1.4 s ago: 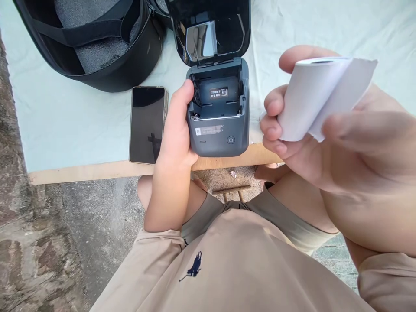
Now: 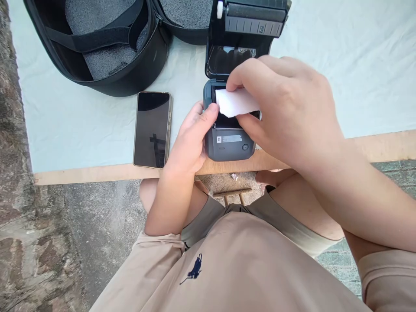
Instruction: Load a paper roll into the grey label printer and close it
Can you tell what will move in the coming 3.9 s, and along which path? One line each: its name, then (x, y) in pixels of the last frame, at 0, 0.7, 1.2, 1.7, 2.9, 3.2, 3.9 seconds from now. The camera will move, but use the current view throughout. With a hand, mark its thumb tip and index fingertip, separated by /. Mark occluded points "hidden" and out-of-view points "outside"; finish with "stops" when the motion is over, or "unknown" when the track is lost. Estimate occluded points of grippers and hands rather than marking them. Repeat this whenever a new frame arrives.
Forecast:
grey label printer: (229, 121) (218, 106) (222, 108) (233, 113) (231, 119) stops
white paper roll with narrow core: (237, 101) (219, 105) (226, 108) (238, 116) (232, 149) (231, 146) (237, 113)
left hand: (215, 101)/(225, 104) (194, 89)/(221, 87) (231, 120)/(217, 94) (234, 128)/(223, 99) (209, 94)/(233, 99) (196, 95)/(220, 94) (208, 91)/(226, 99)
right hand: (245, 105)/(234, 95) (222, 116)/(228, 133) (237, 114)/(236, 92) (276, 50)/(257, 1) (243, 117)/(233, 91) (248, 108)/(236, 86) (290, 47)/(258, 51)

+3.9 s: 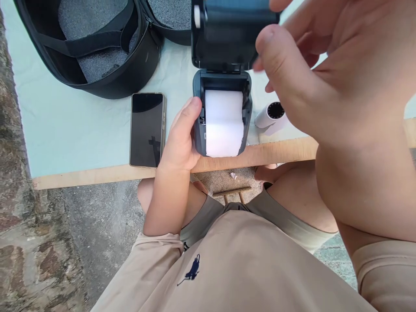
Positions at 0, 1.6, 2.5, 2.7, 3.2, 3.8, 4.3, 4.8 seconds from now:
white paper roll with narrow core: (224, 107) (352, 33) (315, 69) stops
white paper roll with wide black core: (270, 116) (270, 116) (270, 116) (270, 114) (270, 71) (225, 98) (215, 109) (222, 109)
left hand: (197, 88)/(215, 96) (191, 93)/(217, 96) (190, 91)/(219, 97) (195, 91)/(219, 98) (193, 92)/(218, 97) (181, 95)/(215, 99) (211, 103)/(213, 98) (220, 115)/(212, 95)
right hand: (268, 41)/(242, 48) (326, 42)/(335, 30) unknown

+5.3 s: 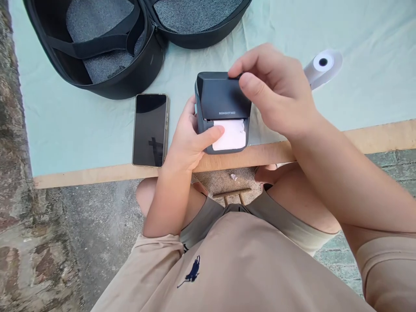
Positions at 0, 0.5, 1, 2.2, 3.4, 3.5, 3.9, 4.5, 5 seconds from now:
grey label printer: (223, 113) (222, 116) (224, 114) (226, 116) (209, 108) (211, 107) (206, 103) (208, 105) (210, 105)
white paper roll with wide black core: (229, 133) (224, 143) (226, 142) (227, 110) (287, 79) (287, 87) (275, 91) (263, 99) (263, 99)
left hand: (228, 123)/(216, 96) (209, 105)/(218, 100) (183, 96)/(207, 93) (209, 98)/(221, 103) (180, 93)/(205, 91) (183, 92)/(207, 91) (177, 91)/(203, 83) (179, 92)/(202, 95) (179, 91)/(206, 94)
right hand: (240, 74)/(234, 81) (223, 123)/(221, 80) (236, 106)/(228, 79) (245, 92)/(244, 96) (260, 92)/(269, 84) (256, 98)/(272, 92) (258, 104)/(272, 83) (286, 100)/(301, 33) (295, 89)/(307, 47)

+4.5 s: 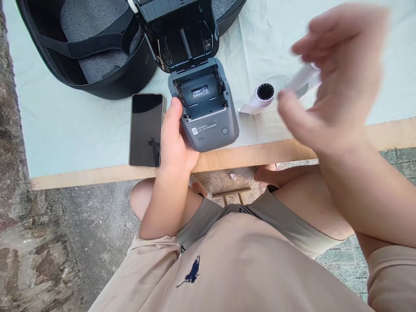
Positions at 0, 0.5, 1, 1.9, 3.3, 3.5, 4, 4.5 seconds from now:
grey label printer: (204, 105) (205, 104) (213, 109) (216, 116) (215, 111) (215, 110) (212, 108) (215, 117)
white paper roll with narrow core: (304, 79) (310, 70) (246, 62) (218, 101) (218, 110) (219, 110) (220, 124) (217, 147)
left hand: (173, 92)/(198, 95) (173, 91)/(202, 93) (184, 92)/(207, 88) (196, 96)/(212, 105) (223, 128)/(198, 84) (225, 132)/(177, 75) (227, 137)/(165, 71) (202, 112)/(205, 97)
right hand: (282, 98)/(296, 30) (293, 87)/(305, 44) (249, 92)/(233, 40) (225, 96)/(224, 109) (249, 53)/outside (241, 52)/(228, 13) (230, 108)/(222, 95) (220, 121)/(215, 93)

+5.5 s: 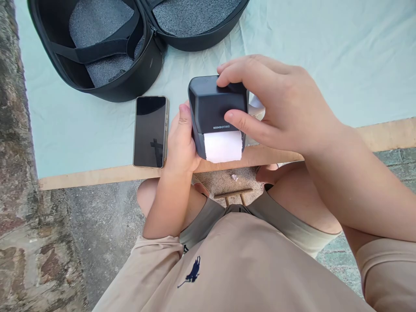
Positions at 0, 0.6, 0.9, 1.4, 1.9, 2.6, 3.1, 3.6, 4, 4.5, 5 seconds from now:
white paper roll with narrow core: (223, 145) (219, 114) (220, 110) (223, 113) (351, 18) (300, 73) (307, 68) stops
white paper roll with wide black core: (255, 101) (255, 101) (255, 101) (255, 101) (255, 101) (255, 101) (259, 101) (275, 94) (278, 85) (221, 97) (214, 101)
left hand: (177, 99)/(202, 99) (190, 103)/(206, 99) (192, 100)/(214, 101) (196, 102)/(212, 102) (183, 98)/(211, 98) (187, 98)/(212, 100) (186, 99)/(210, 99) (193, 98)/(215, 98) (192, 100)/(213, 96) (197, 100)/(212, 100) (197, 100)/(211, 106)
right hand: (231, 117)/(221, 96) (238, 84)/(240, 67) (265, 40)/(253, 52) (237, 113)/(227, 104) (332, 18)/(295, 18) (291, 97)/(303, 49) (259, 107)/(253, 94) (292, 78)/(264, 73) (270, 104)/(268, 38) (230, 99)/(201, 75) (231, 100)/(226, 110)

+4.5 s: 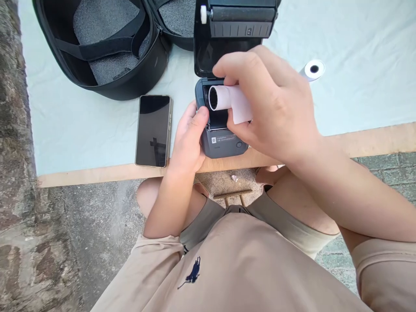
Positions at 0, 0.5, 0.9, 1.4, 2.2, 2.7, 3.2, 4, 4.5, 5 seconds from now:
grey label printer: (223, 120) (222, 119) (220, 116) (220, 114) (222, 117) (225, 120) (225, 119) (224, 117) (225, 119) (213, 114)
white paper roll with wide black core: (229, 98) (221, 101) (222, 114) (223, 115) (229, 138) (227, 147) (229, 144) (225, 113) (227, 113) (278, 106)
left hand: (203, 100)/(217, 101) (203, 100)/(216, 106) (217, 114)/(214, 100) (223, 121)/(212, 99) (231, 135)/(209, 90) (215, 111)/(220, 102) (184, 103)/(213, 105) (198, 103)/(215, 99) (206, 102)/(220, 105) (183, 100)/(208, 99)
right hand: (236, 100)/(208, 75) (236, 101)/(231, 110) (230, 141)/(230, 139) (237, 128)/(238, 92) (235, 101)/(233, 69) (228, 130)/(227, 81) (236, 121)/(226, 76) (270, 39)/(272, 36) (232, 116)/(231, 109) (280, 94)/(257, 96)

